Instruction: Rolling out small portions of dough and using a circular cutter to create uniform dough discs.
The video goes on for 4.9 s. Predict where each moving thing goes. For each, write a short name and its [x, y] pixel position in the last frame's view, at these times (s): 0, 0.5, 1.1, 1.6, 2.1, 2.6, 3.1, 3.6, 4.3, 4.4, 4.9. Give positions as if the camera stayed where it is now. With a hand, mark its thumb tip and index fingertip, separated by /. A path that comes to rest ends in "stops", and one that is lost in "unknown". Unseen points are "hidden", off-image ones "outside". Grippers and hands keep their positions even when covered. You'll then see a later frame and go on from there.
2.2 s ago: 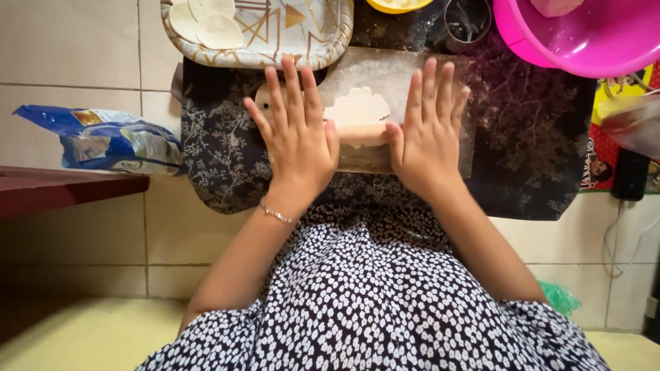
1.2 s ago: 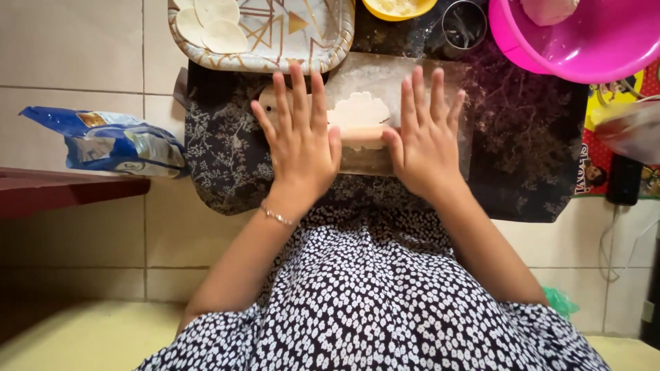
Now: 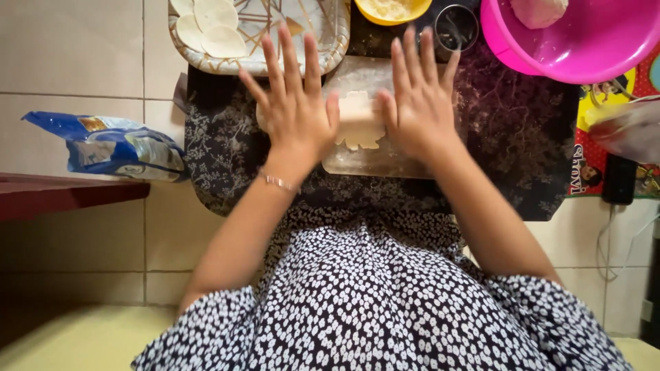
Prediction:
wooden rolling pin: [359, 110] [359, 149] [477, 102] [498, 87] stops
round steel cutter cup: [456, 28] [456, 28] [456, 28] [456, 28] [454, 37] [366, 116] [362, 109] [363, 104] [351, 112] stops
left hand: [335, 89]/[305, 37] [339, 155]/[322, 109] [377, 171]/[360, 123] [371, 167]/[352, 118] [364, 154]/[359, 109] [334, 134]/[327, 92] [329, 130]/[324, 91] [314, 127]/[309, 97] [310, 129]/[314, 101] [310, 129]/[314, 101] [316, 128]/[315, 100]
right hand: [377, 87]/[403, 42] [374, 157]/[386, 120] [484, 127]/[502, 115] [439, 70]/[466, 32] [433, 58]/[458, 64] [370, 142]/[384, 130] [368, 136]/[379, 120] [338, 124]/[345, 107] [334, 121]/[338, 115] [337, 122]/[340, 115] [334, 126]/[336, 105]

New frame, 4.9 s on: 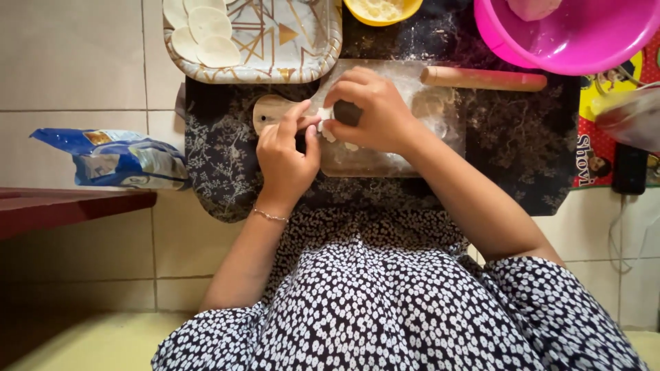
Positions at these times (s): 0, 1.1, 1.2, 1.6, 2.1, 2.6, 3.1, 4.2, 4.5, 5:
round steel cutter cup: [348, 111] [445, 20] [444, 17] stops
flat dough disc: [356, 122] [356, 122] [356, 122] [356, 122] [356, 122] [356, 122] [362, 132] outside outside outside
dough scraps: hidden [374, 135] [374, 135] [374, 135] [373, 138] [371, 141] [369, 152] [363, 121] stops
left hand: [311, 129]/[308, 102] [350, 112]/[348, 95] [351, 112]/[349, 91] [359, 129]/[347, 94] [358, 132]/[346, 101] [358, 136]/[343, 108] [351, 121]/[353, 94] outside outside outside
right hand: [329, 126]/[330, 105] [422, 37]/[454, 33] [422, 32]/[455, 26] [401, 83]/[409, 77] [370, 109]/[376, 94] [373, 116]/[375, 102] [361, 116]/[361, 105] [412, 72]/[403, 67] [423, 77]/[414, 71] [422, 79]/[415, 71]

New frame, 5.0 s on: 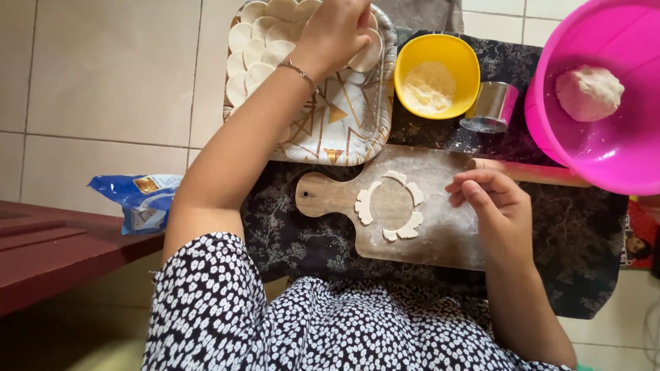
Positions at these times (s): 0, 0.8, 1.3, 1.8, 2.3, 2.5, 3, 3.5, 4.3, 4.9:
dough scraps: [405, 221] [395, 253] [397, 241] [392, 232] [387, 231] [389, 234] [388, 233] [384, 230] [383, 225] [396, 237]
left hand: [362, 37]/[358, 27] [377, 248]/[375, 210] [369, 236]/[380, 209] [387, 248]/[387, 217] [379, 237]/[377, 232] [374, 237]/[374, 231] [375, 233]/[387, 224] [370, 241]/[386, 234] [380, 255]/[390, 240] [404, 210]/[404, 210]
right hand: [468, 188]/[462, 179] [419, 255]/[422, 218] [411, 253]/[417, 245] [420, 239]/[428, 246] [395, 229]/[399, 229] [404, 237]/[404, 231] [411, 244]/[415, 241] [396, 238]/[397, 242] [409, 210]/[417, 202] [417, 219]/[423, 213]

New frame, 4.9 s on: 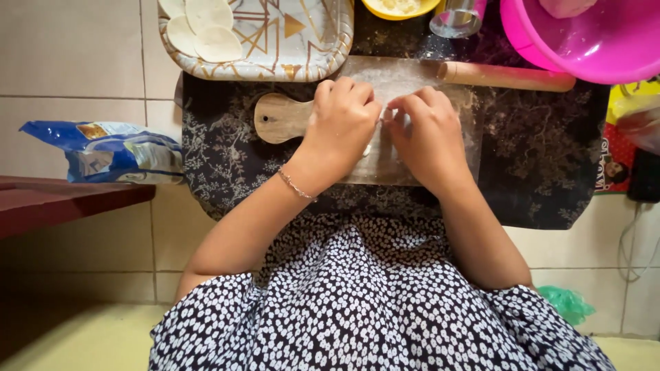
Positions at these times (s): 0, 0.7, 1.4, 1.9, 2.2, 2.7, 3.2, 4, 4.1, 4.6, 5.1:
dough scraps: [369, 144] [357, 141] [359, 131] [357, 133] [357, 136] [351, 133] [351, 133] [351, 133] [351, 133] [351, 133] [346, 145]
large dough lump: [566, 7] [566, 7] [566, 7] [566, 7] [566, 7] [566, 7] outside outside outside [551, 2] [569, 14]
left hand: [375, 111]/[374, 110] [354, 126]/[355, 118] [377, 181]/[358, 129] [327, 137]/[326, 106] [342, 153]/[349, 138] [362, 166]/[353, 137] [357, 138]/[346, 105] [352, 141]/[346, 127] [352, 139]/[347, 120] [358, 138]/[357, 118] [345, 145]/[354, 130]
right hand: [389, 123]/[395, 114] [367, 145]/[366, 133] [374, 91]/[374, 84] [380, 121]/[376, 117] [360, 133]/[360, 126] [418, 75]/[418, 67] [542, 5]/outside outside outside [530, 5]/outside [553, 33]/[567, 1]

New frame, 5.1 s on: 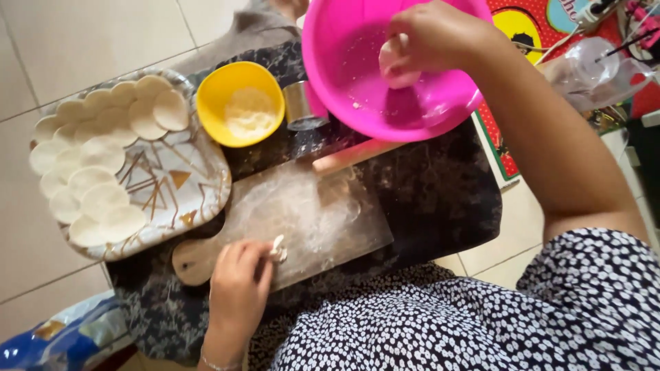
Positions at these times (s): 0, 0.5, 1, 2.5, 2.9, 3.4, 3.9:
dough scraps: [278, 248] [276, 254] [280, 254] [278, 253] [282, 252] [288, 242] [274, 198]
large dough lump: [399, 64] [400, 65] [399, 72] [334, 70] stops
small dough portion: hidden hidden hidden [384, 38] [393, 50] [338, 119] [276, 196]
left hand: [269, 262]/[269, 247] [274, 268]/[270, 247] [274, 262]/[271, 246] [274, 260]/[264, 242] [279, 263]/[269, 245] [275, 253]/[275, 239] [272, 203]/[256, 194]
right hand: [400, 76]/[397, 47] [393, 72]/[411, 43] [382, 45]/[412, 41] [383, 35]/[379, 36] [374, 36]/[369, 40] outside/[401, 40] [280, 158]/[270, 184]

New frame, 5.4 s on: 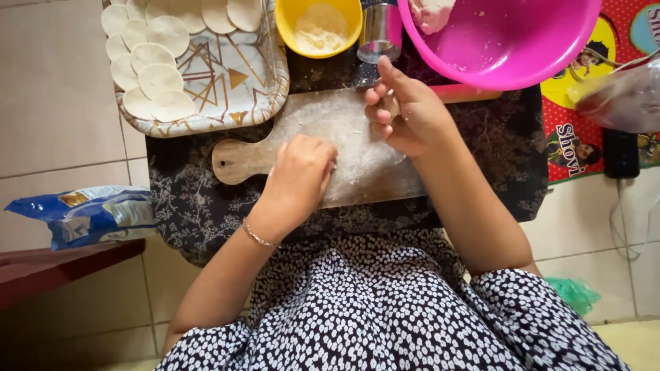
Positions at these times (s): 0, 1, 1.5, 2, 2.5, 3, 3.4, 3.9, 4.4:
small dough portion: [390, 104] [381, 99] [377, 102] [372, 106] [372, 109] [357, 109] [367, 105] [371, 92] hidden
left hand: [330, 166]/[331, 160] [333, 164]/[329, 170] [328, 168]/[327, 170] [319, 148]/[318, 146] [327, 174]/[327, 172] [332, 164]/[335, 163] [331, 159]/[336, 150] [359, 91]/[369, 83] [349, 103]/[338, 74]
right hand: [394, 60]/[387, 92] [388, 68]/[370, 78] [410, 51]/[407, 103] [397, 55]/[369, 105] [381, 65]/[364, 107] [351, 97]/[344, 93] [373, 73]/[346, 90] [376, 56]/[348, 72] [365, 76]/[353, 68]

